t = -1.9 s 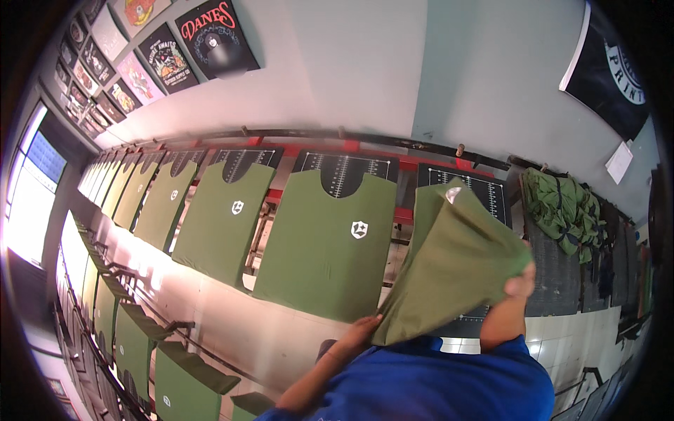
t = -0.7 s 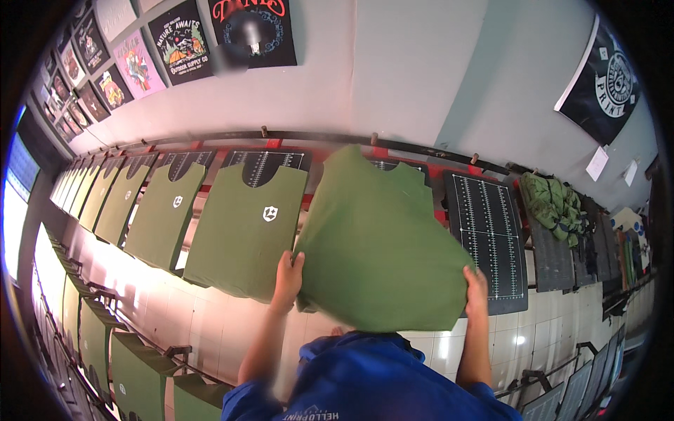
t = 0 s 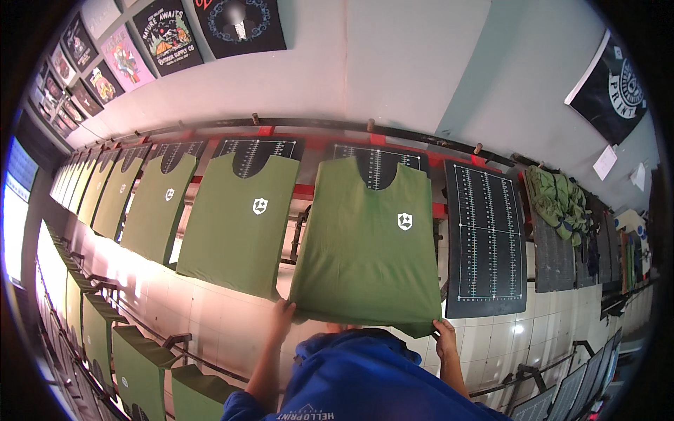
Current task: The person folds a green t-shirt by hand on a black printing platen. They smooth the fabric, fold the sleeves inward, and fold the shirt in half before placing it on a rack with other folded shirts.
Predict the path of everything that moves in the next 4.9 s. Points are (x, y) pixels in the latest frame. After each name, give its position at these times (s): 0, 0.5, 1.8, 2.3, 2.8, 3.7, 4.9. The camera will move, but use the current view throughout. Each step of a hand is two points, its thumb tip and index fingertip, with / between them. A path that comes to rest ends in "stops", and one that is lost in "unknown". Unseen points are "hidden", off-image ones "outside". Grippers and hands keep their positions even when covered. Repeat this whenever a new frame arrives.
green t-shirt with white logo: (369, 247) (363, 247) (190, 184) (180, 191) (238, 225) (226, 219) (90, 156)
left hand: (293, 304)/(292, 306) (288, 311)/(289, 310) (144, 124)/(148, 129) (132, 188)/(134, 200) (181, 267)/(185, 271) (178, 256)/(178, 247) (70, 149)/(73, 150)
right hand: (436, 321)/(434, 320) (427, 317)/(421, 315) (319, 121)/(320, 121) (290, 213)/(298, 208) (297, 299)/(300, 295) (292, 268)/(295, 264) (115, 120)/(126, 115)

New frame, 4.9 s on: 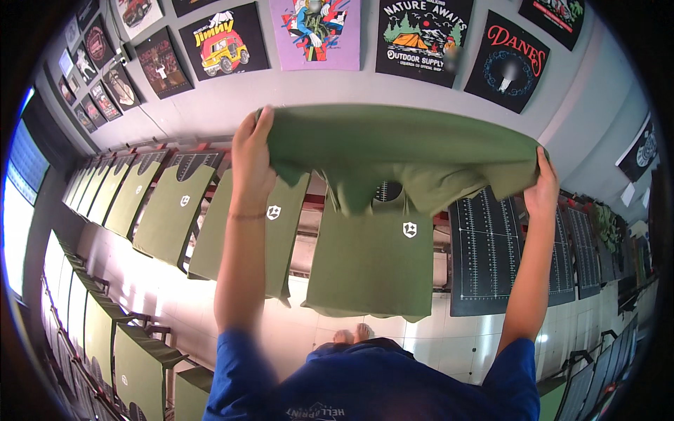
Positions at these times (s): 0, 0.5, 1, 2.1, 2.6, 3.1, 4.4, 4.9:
green t-shirt with white logo: (400, 153) (375, 254) (371, 255) (281, 159) (200, 201) (194, 213) (248, 235) (133, 158)
left hand: (267, 108)/(279, 116) (294, 289)/(292, 300) (296, 307)/(296, 309) (167, 166)/(177, 157) (148, 149)/(155, 149) (142, 200)/(150, 200) (195, 272)/(199, 270) (101, 158)/(104, 154)
right hand: (542, 149)/(531, 144) (449, 299)/(443, 297) (440, 321)/(435, 322) (544, 207)/(532, 180) (309, 135)/(310, 135) (303, 213)/(311, 212) (301, 289)/(301, 290) (224, 144)/(227, 129)

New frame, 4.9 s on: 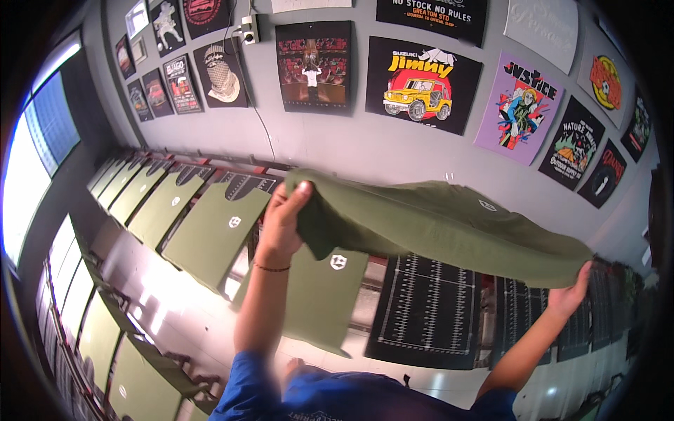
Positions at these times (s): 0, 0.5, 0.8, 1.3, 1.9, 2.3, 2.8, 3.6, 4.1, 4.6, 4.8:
green t-shirt with white logo: (437, 226) (292, 231) (272, 180) (306, 273) (314, 272) (306, 286) (242, 153) (173, 177) (193, 220) (213, 239) (215, 240)
left hand: (302, 183)/(313, 180) (227, 153)/(236, 157) (191, 142)/(202, 140) (233, 299)/(240, 297) (240, 292)/(244, 290) (231, 310)/(238, 311) (177, 139)/(188, 135) (149, 127)/(151, 133) (158, 219)/(156, 226) (168, 255)/(168, 261) (167, 258)/(169, 263)
right hand: (588, 265)/(578, 248) (441, 196)/(439, 198) (443, 172)/(436, 172) (365, 338)/(363, 336) (368, 339)/(370, 338) (357, 356)/(351, 355) (407, 146)/(402, 141) (244, 124)/(255, 124) (237, 247)/(243, 253) (243, 297)/(244, 298) (245, 301)/(246, 303)

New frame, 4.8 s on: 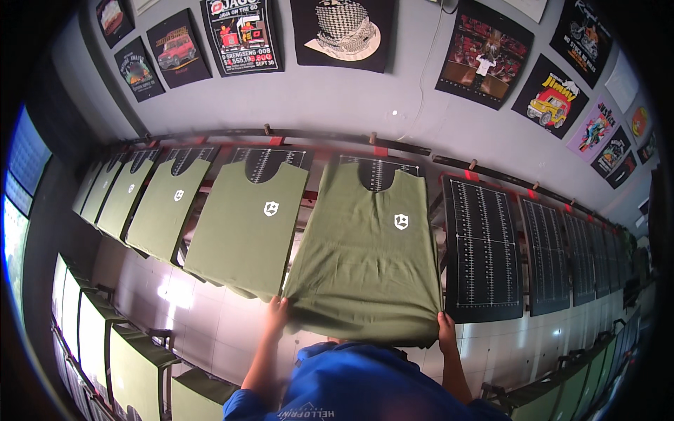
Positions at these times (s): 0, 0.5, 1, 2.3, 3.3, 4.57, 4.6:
green t-shirt with white logo: (369, 255) (366, 242) (364, 246) (286, 165) (197, 207) (247, 239) (245, 239)
left hand: (285, 298)/(287, 302) (209, 290)/(204, 257) (208, 355)/(177, 287) (176, 150)/(190, 142) (148, 196)/(154, 196) (190, 275)/(195, 279) (188, 275)/(192, 279)
right hand: (441, 312)/(432, 313) (428, 308)/(431, 310) (424, 288)/(410, 287) (516, 210)/(503, 184) (287, 218)/(298, 216) (297, 303)/(296, 300) (296, 302)/(296, 299)

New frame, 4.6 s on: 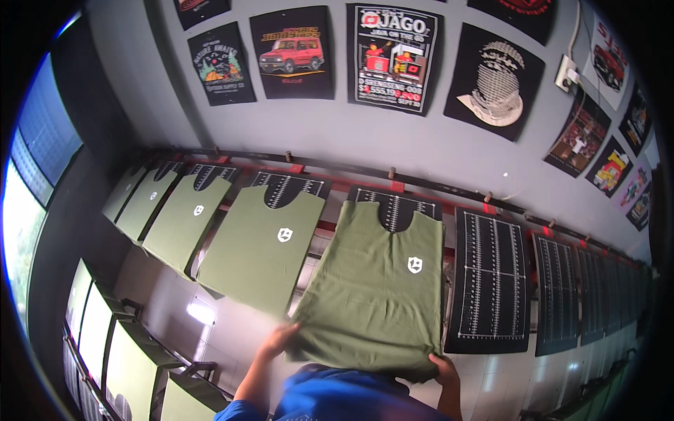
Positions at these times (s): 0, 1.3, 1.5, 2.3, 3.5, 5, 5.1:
green t-shirt with white logo: (376, 292) (211, 196) (182, 179) (263, 258) (158, 151) (177, 226) (182, 228)
left hand: (295, 328)/(298, 331) (162, 125)/(172, 125) (135, 144)/(144, 146) (203, 289)/(207, 291) (125, 150)/(131, 146) (146, 244)/(151, 245) (148, 251)/(154, 252)
right hand: (434, 353)/(426, 349) (329, 121)/(334, 132) (295, 131)/(317, 140) (304, 333)/(307, 334) (242, 136)/(255, 119) (190, 277)/(194, 277) (194, 283)/(197, 284)

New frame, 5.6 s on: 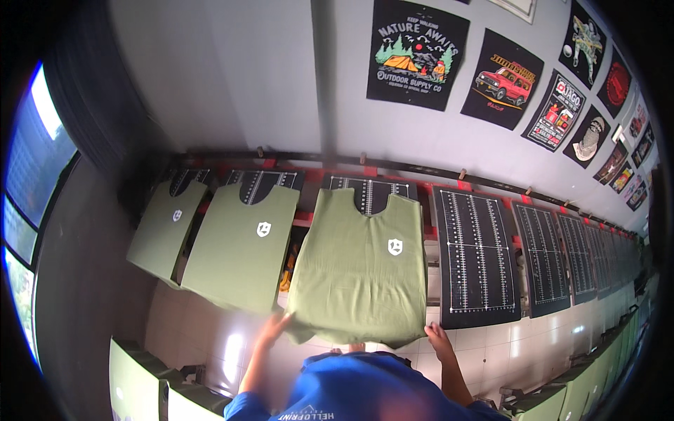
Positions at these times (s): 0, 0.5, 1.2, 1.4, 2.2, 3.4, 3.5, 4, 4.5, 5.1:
green t-shirt with white logo: (360, 268) (360, 271) (232, 168) (207, 177) (220, 243) (235, 249) (215, 230) (105, 166) (122, 189) (156, 229)
left hand: (285, 318)/(283, 311) (286, 317)/(288, 319) (142, 137)/(154, 132) (137, 139)/(146, 140) (170, 253)/(177, 255) (182, 271)/(183, 274) (165, 227)/(175, 225) (80, 146)/(88, 143) (94, 147)/(98, 149) (127, 246)/(130, 247)
right hand: (426, 328)/(426, 325) (422, 335)/(417, 332) (490, 114)/(485, 102) (367, 114)/(391, 126) (288, 278)/(298, 274) (289, 300)/(291, 296) (300, 239)/(298, 240) (137, 110)/(153, 105) (154, 125)/(177, 125) (180, 262)/(187, 263)

